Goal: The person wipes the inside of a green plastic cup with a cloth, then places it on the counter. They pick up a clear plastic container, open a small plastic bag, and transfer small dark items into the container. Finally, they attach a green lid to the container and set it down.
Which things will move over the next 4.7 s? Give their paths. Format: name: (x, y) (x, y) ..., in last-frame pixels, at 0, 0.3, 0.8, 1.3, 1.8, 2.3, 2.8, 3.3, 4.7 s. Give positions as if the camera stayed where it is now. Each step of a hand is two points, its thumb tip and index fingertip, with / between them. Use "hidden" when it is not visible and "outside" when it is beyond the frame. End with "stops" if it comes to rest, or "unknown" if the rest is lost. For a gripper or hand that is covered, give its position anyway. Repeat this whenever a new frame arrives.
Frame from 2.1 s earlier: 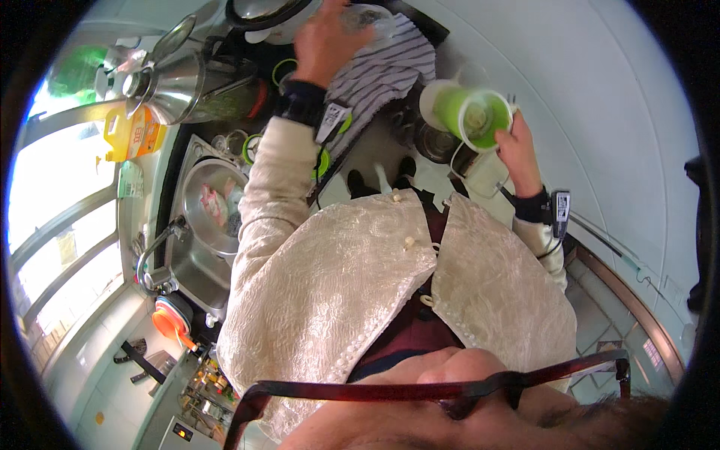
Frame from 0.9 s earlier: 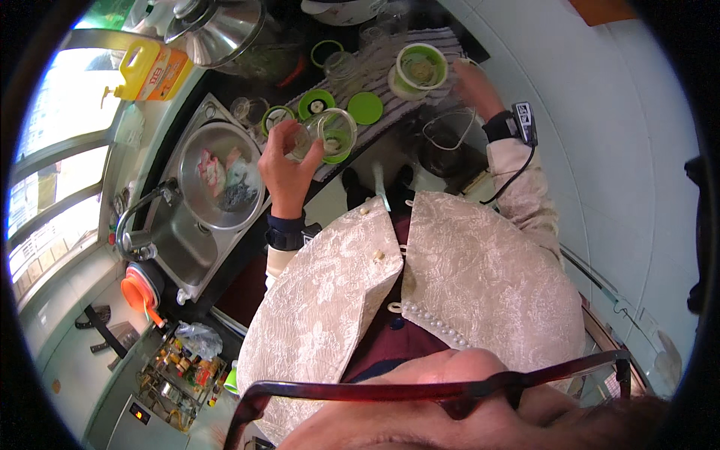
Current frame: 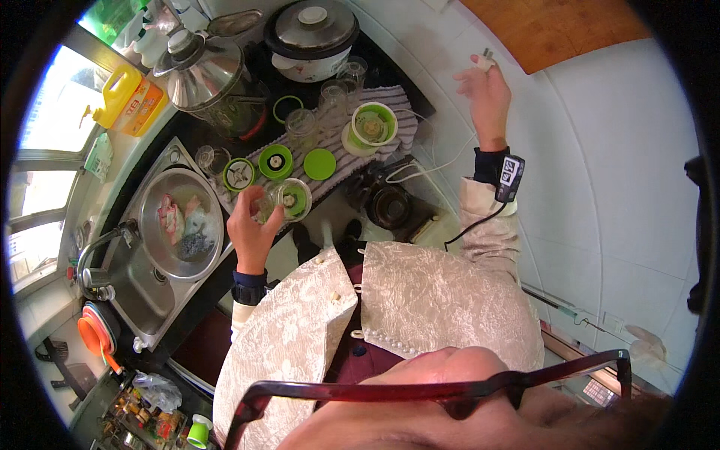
clear plastic blender cup: (283, 200) (286, 207) (284, 208) (279, 211) (264, 225) (264, 228) (262, 228) (266, 231) (257, 238)
white power plug with cord: (485, 61) (469, 41) (590, 82) (595, 51) (444, 2) outside outside outside hidden
left hand: (276, 206)/(259, 191) (280, 211)/(263, 196) (279, 214)/(263, 198) (271, 219)/(256, 203) (260, 232)/(245, 219) (259, 233)/(246, 222) (259, 234)/(244, 222) (260, 237)/(245, 225) (253, 245)/(239, 229)
right hand: (473, 67)/(467, 59) (457, 45)/(457, 48) (579, 56)/(584, 58) (568, 31)/(565, 18) (433, 7)/(429, 8) outside outside outside outside

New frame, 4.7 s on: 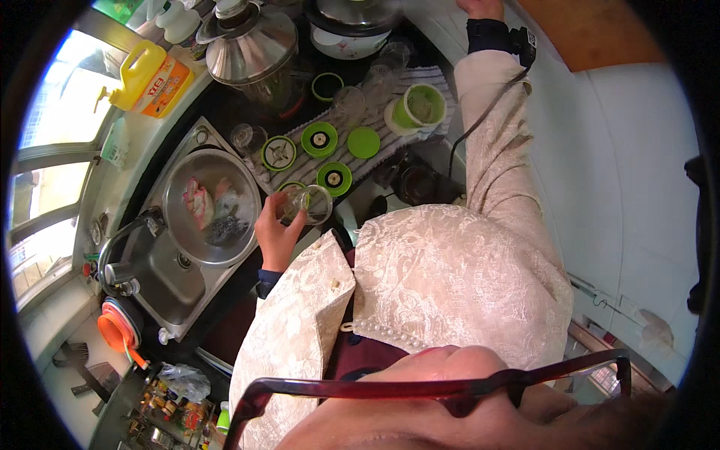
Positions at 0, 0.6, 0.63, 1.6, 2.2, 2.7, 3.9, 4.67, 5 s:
green and white blender base: (416, 109) (416, 109) (416, 109) (385, 111) (398, 111) (392, 116) (371, 142) stops
clear plastic blender cup: (306, 205) (319, 211) (325, 212) (360, 239) (344, 245) (326, 240) (374, 195) (395, 109) (416, 102)
left hand: (301, 211)/(286, 196) (309, 219)/(297, 200) (314, 220)/(302, 201) (354, 243)/(347, 224) (340, 252)/(326, 237) (312, 248)/(304, 233) (344, 200)/(364, 195) (315, 219)/(327, 210) (305, 223)/(316, 213)
right hand: outside (431, 155)/(421, 153) (428, 159)/(417, 156) (383, 126)/(405, 100) (384, 136)/(399, 97) (370, 134)/(406, 112) (369, 225)/(374, 183) (390, 116)/(406, 91) (439, 93)/(407, 101)

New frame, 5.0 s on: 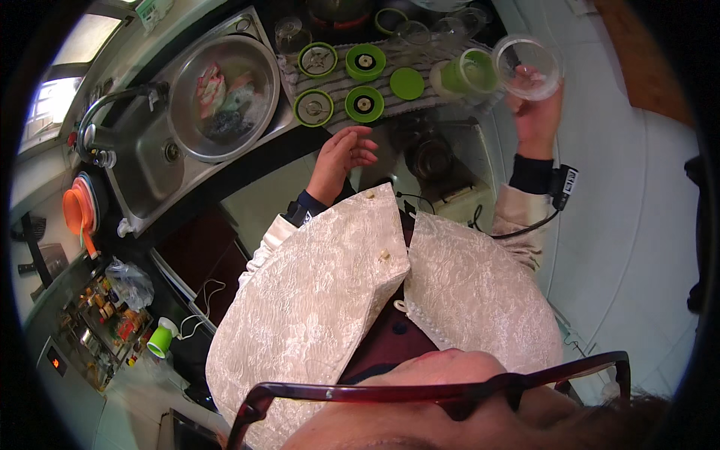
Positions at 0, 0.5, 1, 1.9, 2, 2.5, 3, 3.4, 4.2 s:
clear plastic blender cup: (526, 70) (402, 139) (372, 152) (333, 138) (325, 140) (259, 155) (261, 158) (258, 154) (256, 213)
left hand: (353, 134)/(368, 130) (379, 172)/(370, 119) (374, 185)/(372, 129) (347, 169)/(322, 112) (339, 167)/(311, 112) (276, 170)/(253, 140) (276, 174)/(252, 143) (276, 174)/(249, 141) (277, 220)/(242, 203)
right hand: (553, 74)/(517, 65) (403, 130)/(378, 154) (374, 141)/(352, 152) (364, 151)/(355, 165) (363, 157)/(356, 165) (376, 140)/(373, 145) (353, 132)/(354, 119) (335, 137)/(334, 106) (345, 121)/(342, 89)

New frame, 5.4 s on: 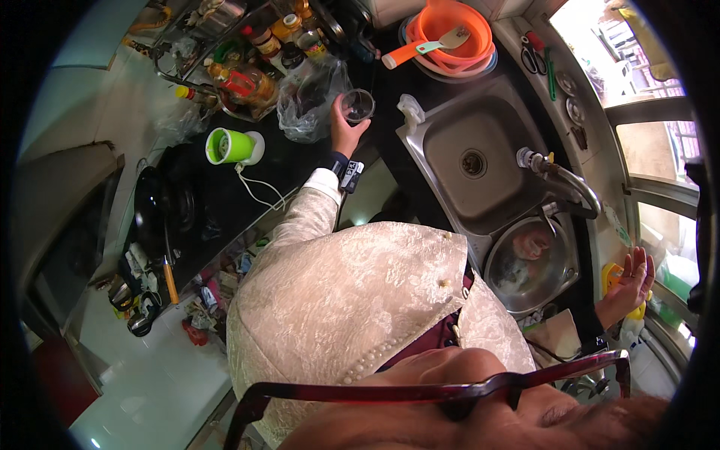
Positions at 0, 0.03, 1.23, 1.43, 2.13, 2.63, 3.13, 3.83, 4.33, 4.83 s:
clear plastic blender cup: (357, 107) (355, 106) hidden hidden hidden hidden hidden hidden (340, 95) hidden
sliding window pane: (608, 56) (608, 56) (608, 56) (608, 56) (617, 65) (641, 106) (644, 112) (639, 130) (639, 130) hidden
left hand: (369, 120)/(343, 93) (368, 121)/(341, 93) (489, 67)/(496, 58) (537, 39)/(540, 37) (556, 14)/(557, 15) (587, 43)/(587, 39) (595, 47)/(597, 51) unknown
right hand: (643, 263)/(646, 252) (647, 263)/(649, 252) (691, 199)/(694, 210) (690, 179)/(694, 199) (695, 237)/(693, 238) (683, 283)/(684, 293) (682, 283)/(684, 294) (683, 271)/(688, 286) unknown

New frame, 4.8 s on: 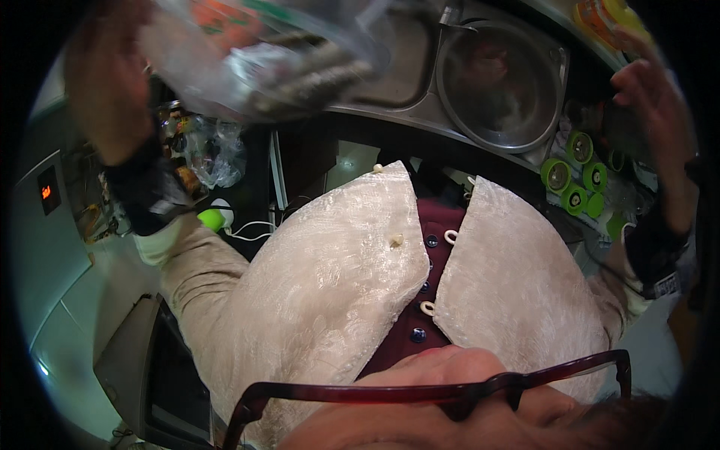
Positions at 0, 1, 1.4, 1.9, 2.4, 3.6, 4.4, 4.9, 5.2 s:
clear zip bag with green strip: (268, 54) (402, 157) (398, 161) (403, 160) (397, 172) (394, 173) (389, 174) stops
small knotted plastic bag of dark red items: hidden (378, 167) (392, 160) (384, 172) (380, 182) (378, 176) (370, 179) stops
left hand: (164, 17)/outside (358, 210)/(345, 216) (362, 181)/(350, 184) (366, 164)/(362, 160) (366, 172)/(362, 169) (370, 183)/(365, 180) (364, 183)/(359, 180) (357, 184)/(352, 183) (355, 187)/(352, 186)
right hand: (616, 68)/(615, 31) (384, 149)/(384, 145) (395, 146)/(399, 142) (388, 151)/(387, 147) (375, 168)/(376, 160) (378, 172)/(383, 172) (375, 175)/(376, 164) (383, 158)/(379, 167) (381, 168)/(375, 161)

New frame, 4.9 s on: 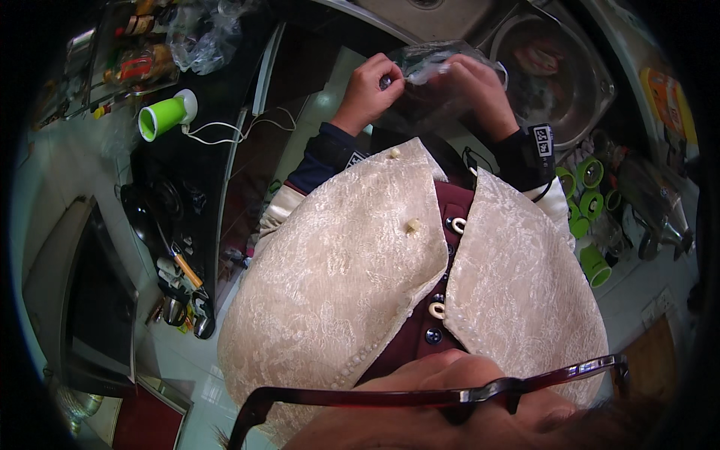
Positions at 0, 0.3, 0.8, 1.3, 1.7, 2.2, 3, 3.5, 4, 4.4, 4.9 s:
clear zip bag with green strip: (444, 83) (442, 82) (443, 81) (438, 79) (438, 81) (431, 79) (428, 83) (430, 81) (447, 79) stops
small knotted plastic bag of dark red items: (424, 83) (421, 81) (423, 78) (419, 79) (417, 88) (414, 87) (424, 93) (421, 92) (419, 93) (409, 93) (418, 88)
left hand: (402, 82)/(396, 79) (402, 83)/(398, 81) (405, 83)/(402, 79) (394, 83)/(389, 78) (402, 84)/(395, 78) (404, 83)/(396, 79) (390, 60)/(389, 59) (390, 55)/(396, 54) (390, 55)/(395, 57) (389, 56)/(395, 58) (387, 49)/(392, 53)
right hand: (452, 66)/(441, 73) (436, 78)/(432, 68) (426, 83)/(423, 73) (445, 69)/(447, 66) (435, 78)/(432, 68) (429, 82)/(422, 74) (477, 64)/(463, 49) (453, 74)/(447, 67) (418, 83)/(419, 81) (397, 86)/(406, 84) (440, 84)/(435, 75)

